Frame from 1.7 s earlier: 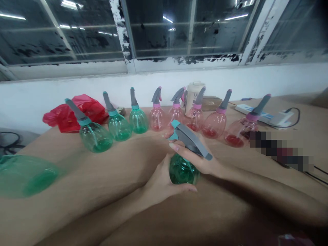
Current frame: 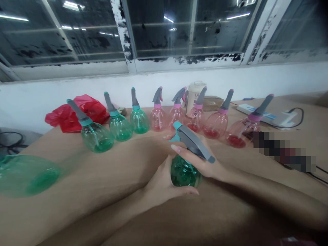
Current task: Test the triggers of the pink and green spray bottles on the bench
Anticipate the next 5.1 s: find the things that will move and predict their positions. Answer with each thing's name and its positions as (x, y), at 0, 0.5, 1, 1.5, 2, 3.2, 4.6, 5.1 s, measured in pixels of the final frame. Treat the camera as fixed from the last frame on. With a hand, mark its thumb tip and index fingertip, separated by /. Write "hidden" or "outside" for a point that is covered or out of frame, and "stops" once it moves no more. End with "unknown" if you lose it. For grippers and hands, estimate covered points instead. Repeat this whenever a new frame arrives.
green spray bottle: (186, 163) (186, 164) (187, 164) (187, 164) (186, 165) (134, 170) (59, 157) (56, 153)
right hand: (174, 149)/(170, 141) (171, 147)/(177, 150) (174, 150)/(172, 143) (173, 151)/(172, 143) (175, 148)/(174, 146) (137, 194)/(140, 161) (46, 172)/(66, 142) (75, 149)/(88, 139)

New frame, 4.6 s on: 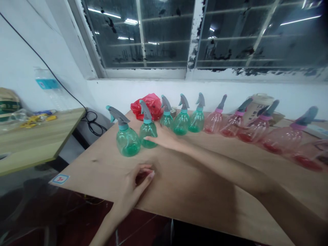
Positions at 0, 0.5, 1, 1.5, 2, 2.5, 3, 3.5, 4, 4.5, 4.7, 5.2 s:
green spray bottle: (167, 118) (167, 118) (167, 125) (200, 148) (252, 161) (252, 152) (243, 146) (248, 150) stops
left hand: (151, 174)/(151, 168) (151, 173)/(151, 168) (150, 171)/(148, 167) (192, 155)/(179, 140) (269, 154)/(240, 126) (266, 163)/(249, 143) (256, 155)/(241, 136) (263, 159)/(245, 141) stops
right hand: (145, 138)/(152, 121) (164, 126)/(167, 122) (161, 120)/(167, 112) (198, 150)/(201, 136) (274, 171)/(259, 139) (250, 134)/(247, 124) (243, 127)/(242, 124) (248, 128)/(251, 128) (247, 130)/(247, 125) (248, 131)/(246, 125) (247, 132)/(246, 126) (248, 132)/(249, 128)

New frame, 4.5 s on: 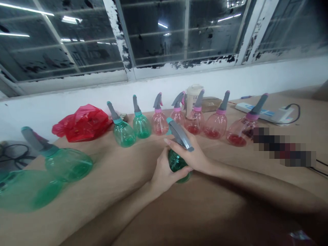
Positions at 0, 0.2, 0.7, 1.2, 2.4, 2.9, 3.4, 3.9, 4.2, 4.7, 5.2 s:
right hand: (166, 142)/(167, 134) (166, 143)/(168, 134) (163, 144)/(169, 136) (167, 141)/(171, 138) (168, 142)/(173, 137) (169, 142)/(171, 138) (168, 142)/(172, 135) (167, 143)/(171, 136) (169, 142)/(172, 139) (167, 143)/(170, 135) (167, 143)/(170, 136)

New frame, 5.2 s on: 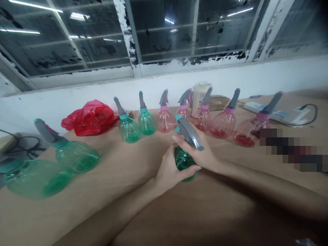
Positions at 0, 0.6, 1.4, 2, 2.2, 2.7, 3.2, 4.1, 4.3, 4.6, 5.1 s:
green spray bottle: (186, 156) (185, 157) (186, 157) (138, 155) (120, 156) (113, 147) (105, 142) (104, 139) stops
green spray bottle: (129, 126) (129, 126) (129, 126) (129, 126) (129, 126) (129, 126) (129, 126) (128, 130) (130, 132) (143, 145) (185, 161)
left hand: (199, 167)/(185, 143) (199, 168)/(185, 145) (200, 168)/(185, 144) (149, 172)/(134, 145) (128, 173)/(116, 152) (114, 175)/(111, 167) (117, 178)/(117, 180) (130, 179)/(125, 160) (130, 178)/(125, 158) (130, 178)/(127, 163) (195, 184)/(184, 150)
right hand: (174, 139)/(176, 133) (173, 138)/(176, 134) (171, 141)/(176, 130) (139, 173)/(147, 149) (119, 174)/(131, 152) (106, 164)/(127, 147) (92, 160)/(120, 144) (121, 126)/(131, 120) (122, 128)/(132, 123) (134, 141)/(144, 132) (177, 163)/(180, 146)

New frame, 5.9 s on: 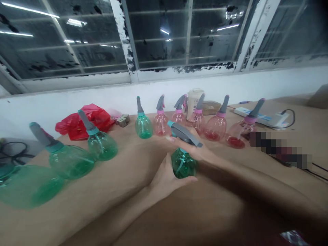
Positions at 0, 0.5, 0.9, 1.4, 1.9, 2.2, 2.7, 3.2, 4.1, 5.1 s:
green spray bottle: (183, 156) (186, 158) (186, 158) (186, 158) (187, 159) stops
left hand: (195, 178)/(180, 150) (197, 180)/(183, 152) (197, 181)/(183, 151) (197, 181)/(183, 152) (199, 183)/(185, 152) (198, 183)/(185, 153) (198, 183)/(184, 153) (200, 187)/(187, 153) stops
right hand: (170, 139)/(170, 138) (173, 141)/(172, 137) (174, 142)/(170, 133) (175, 138)/(174, 139) (176, 141)/(175, 137) (176, 141)/(173, 137) (175, 142)/(173, 138) (176, 143)/(180, 143) (176, 142)/(175, 140) (176, 143)/(174, 138)

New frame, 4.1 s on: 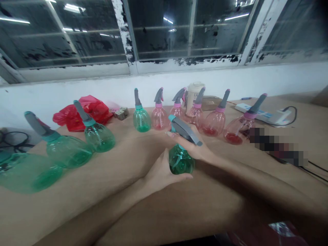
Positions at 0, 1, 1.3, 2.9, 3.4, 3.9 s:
green spray bottle: (181, 154) (182, 154) (181, 154) (138, 141) (121, 130) (121, 127)
left hand: (192, 177)/(181, 148) (192, 178)/(181, 150) (192, 178)/(181, 150) (140, 160)/(130, 143) (127, 161)/(127, 154) (130, 162)/(130, 154)
right hand: (170, 135)/(169, 134) (170, 136)/(168, 132) (170, 135)/(170, 134) (131, 151)/(141, 131) (113, 137)/(130, 120) (111, 135)/(131, 119)

